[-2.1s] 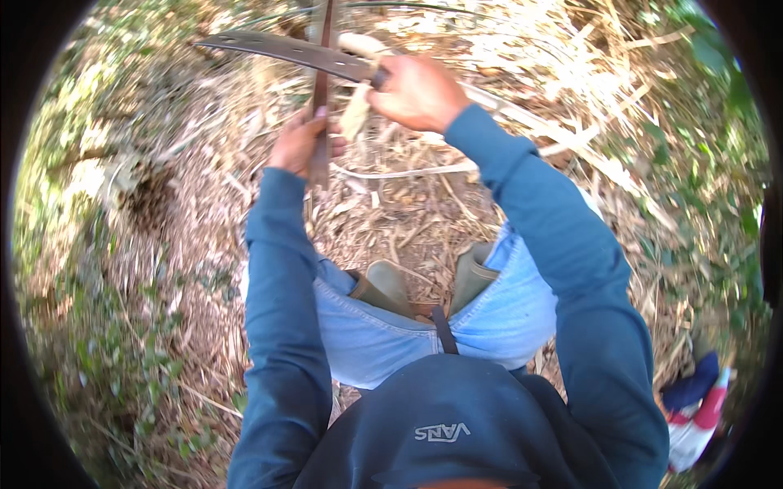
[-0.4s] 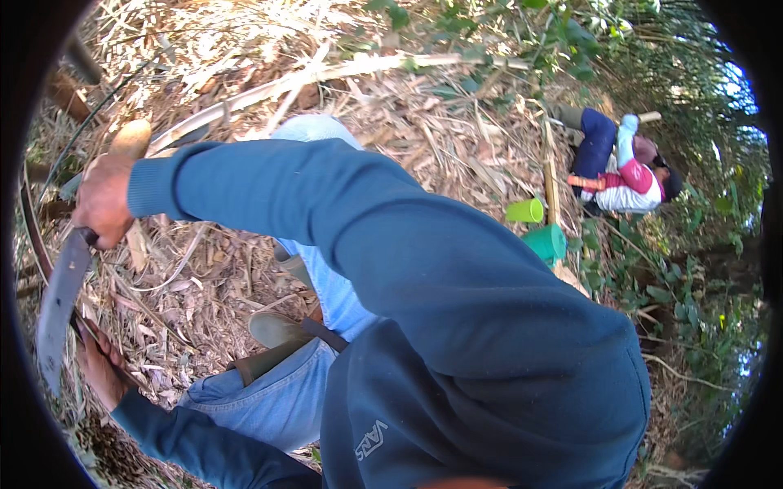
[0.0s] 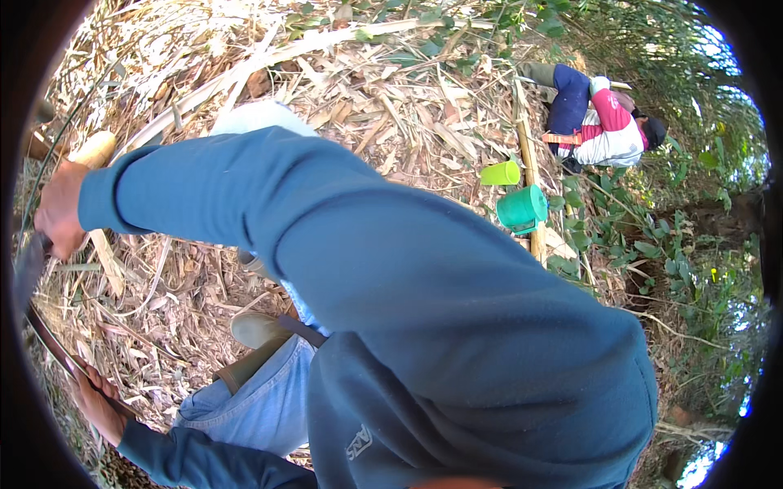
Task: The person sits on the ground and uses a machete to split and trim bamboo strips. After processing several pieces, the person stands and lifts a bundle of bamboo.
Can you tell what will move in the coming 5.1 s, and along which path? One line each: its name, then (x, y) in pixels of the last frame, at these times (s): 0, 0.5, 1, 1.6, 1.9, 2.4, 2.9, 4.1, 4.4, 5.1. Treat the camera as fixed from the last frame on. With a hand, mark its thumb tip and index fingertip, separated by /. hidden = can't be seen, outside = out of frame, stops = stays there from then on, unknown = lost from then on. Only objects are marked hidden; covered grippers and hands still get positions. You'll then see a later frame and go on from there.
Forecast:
machete with wooden handle: (32, 259) hidden (29, 210) (47, 295) (44, 285) hidden (35, 257) (39, 282) (31, 233) (31, 207)
brown split bamboo strip: (51, 342) (43, 323) (45, 347) (68, 363) (60, 356) (52, 327) (62, 327) (58, 360) (57, 351) (64, 319)
left hand: (75, 364)/(78, 355) (71, 354)/(74, 345) (66, 361)/(68, 349) (65, 358)/(73, 353) (69, 357)/(77, 354) (74, 351)/(78, 344) (73, 342)/(77, 333) (76, 375)/(77, 364) (76, 370)/(79, 359) (81, 341)/(90, 331)
right hand: (65, 254)/(62, 234) (61, 219)/(67, 201) (61, 225)/(68, 201) (78, 279)/(76, 260) (72, 262)/(67, 245) (54, 205)/(60, 184) (71, 259)/(74, 242) (67, 263)/(65, 243) (60, 246)/(63, 219) (58, 209)/(63, 189)

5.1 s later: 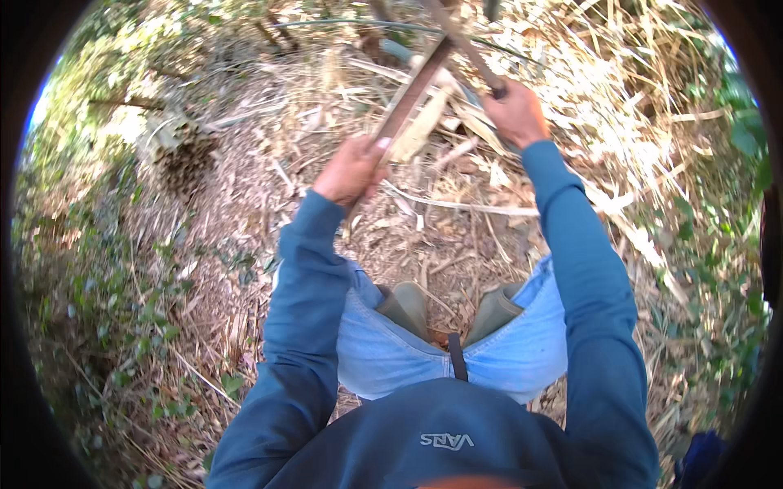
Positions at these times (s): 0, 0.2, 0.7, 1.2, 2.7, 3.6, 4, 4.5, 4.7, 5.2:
machete with wooden handle: (472, 55) (430, 82) (434, 85) (475, 42) (432, 67) (443, 66) (464, 49) (477, 44) (391, 112) (452, 57)
brown split bamboo strip: (399, 115) (404, 108) (401, 117) (410, 102) (372, 99) (397, 116) (400, 106) (382, 110) (398, 88) (393, 118)
left hand: (388, 139)/(394, 148) (401, 128)/(401, 133) (397, 129)/(402, 138) (396, 135)/(399, 137) (365, 131)/(371, 148) (376, 142)/(369, 150) (375, 132)/(368, 139) (356, 144)/(350, 145) (359, 136)/(357, 136) (360, 150)/(355, 151)
right hand: (485, 95)/(496, 93) (479, 125)/(481, 108) (482, 118)/(483, 104) (488, 90)/(496, 94) (454, 113)/(470, 106) (469, 108)/(480, 104) (482, 93)/(493, 98) (492, 94)/(502, 98) (444, 128)/(461, 124) (474, 97)/(486, 98)

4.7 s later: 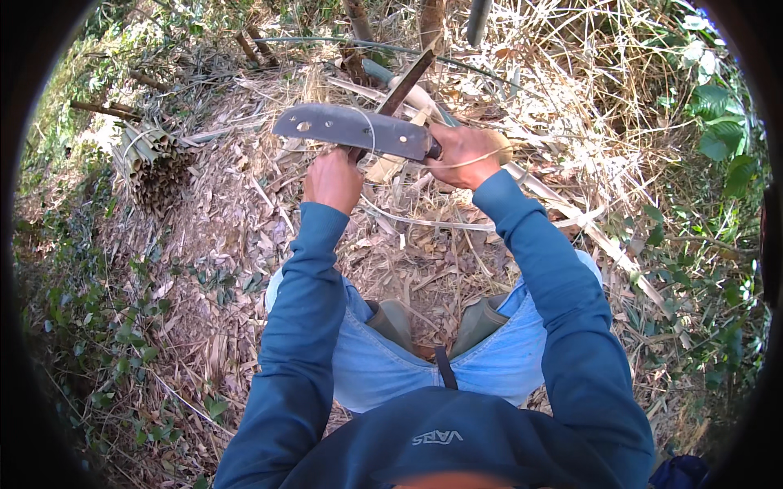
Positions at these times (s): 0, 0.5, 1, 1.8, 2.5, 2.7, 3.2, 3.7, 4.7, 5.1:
machete with wooden handle: (379, 133) (438, 81) (481, 71) (424, 87) (453, 78) (390, 129) (409, 110) (388, 133) (413, 140) (368, 145)
brown split bamboo strip: (387, 110) (382, 139) (361, 132) (373, 142) (399, 133) (380, 151) (348, 133) (362, 187) (371, 131) (341, 134)
left hand: (349, 157)/(345, 156) (349, 170)/(344, 171) (336, 163)/(330, 164) (353, 168)/(346, 168) (379, 161)/(371, 168) (363, 168)/(357, 173) (334, 156)/(327, 156) (347, 194)/(343, 185) (389, 163)/(407, 173) (343, 160)/(353, 167)
right hand: (430, 149)/(446, 145) (458, 120)/(468, 120) (488, 110)/(497, 110) (445, 122)/(459, 123) (470, 115)/(478, 116) (439, 145)/(448, 133) (446, 150)/(460, 149) (426, 164)/(435, 155) (406, 176)/(404, 183) (409, 180)/(422, 174)

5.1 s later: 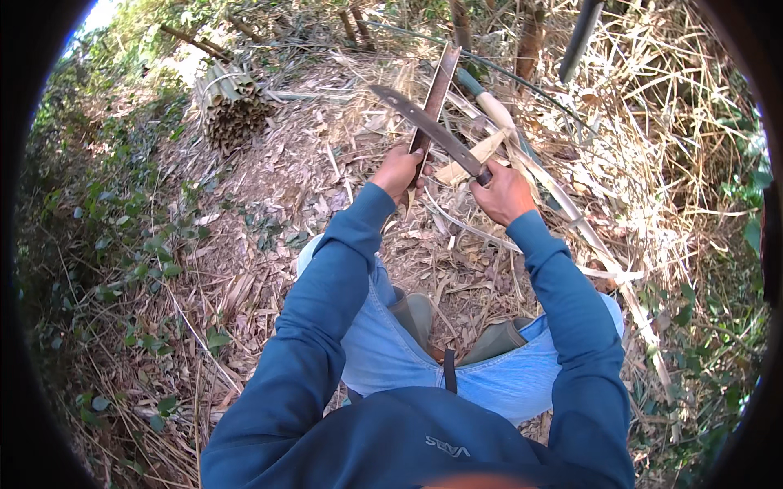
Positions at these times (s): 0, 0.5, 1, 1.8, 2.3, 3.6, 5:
machete with wooden handle: (448, 142) (464, 140) (569, 122) (456, 134) (464, 134) (442, 147) (460, 132)
brown split bamboo strip: (426, 125) (437, 150) (434, 138) (443, 148) (440, 156) (452, 130) (466, 157)
left hand: (422, 149)/(428, 158) (432, 165)/(432, 176) (414, 164)/(416, 170) (425, 165)/(420, 164) (421, 174)/(418, 171) (433, 154)/(442, 152) (432, 173)/(433, 174)
right hand: (475, 183)/(488, 182) (496, 172)/(506, 166) (560, 155)/(567, 162) (485, 168)/(495, 168) (498, 166)/(508, 161) (473, 179)/(483, 175) (485, 169)/(495, 168)

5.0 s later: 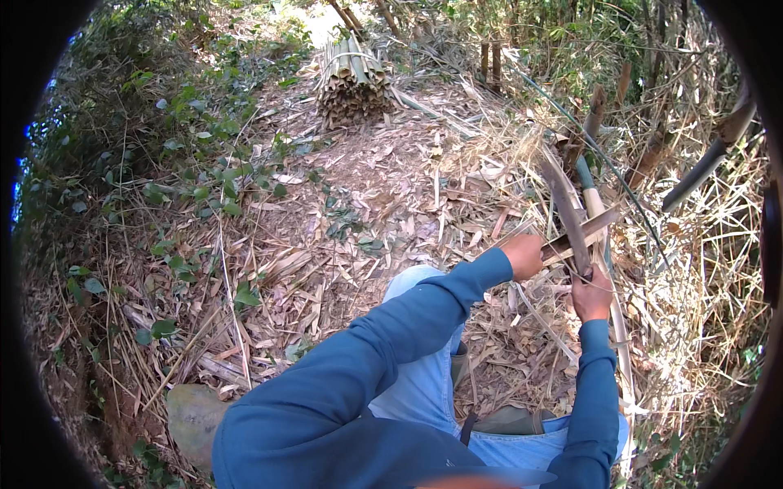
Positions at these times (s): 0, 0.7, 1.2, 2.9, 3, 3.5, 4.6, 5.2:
machete with wooden handle: (573, 230) (579, 232) (598, 313) (566, 306) (564, 303) (575, 321) stops
brown split bamboo strip: (557, 246) (561, 250) (568, 209) (551, 220) stops
left hand: (536, 257)/(534, 257) (540, 258)/(540, 255) (556, 224)/(557, 230) (553, 225)/(553, 217) (551, 231)/(552, 223) (567, 254)/(562, 246) stops
right hand: (579, 273)/(586, 275) (587, 275)/(596, 271) (610, 296)/(605, 301) (565, 294)/(551, 296) (562, 293)/(550, 292) (584, 303)/(577, 311) stops

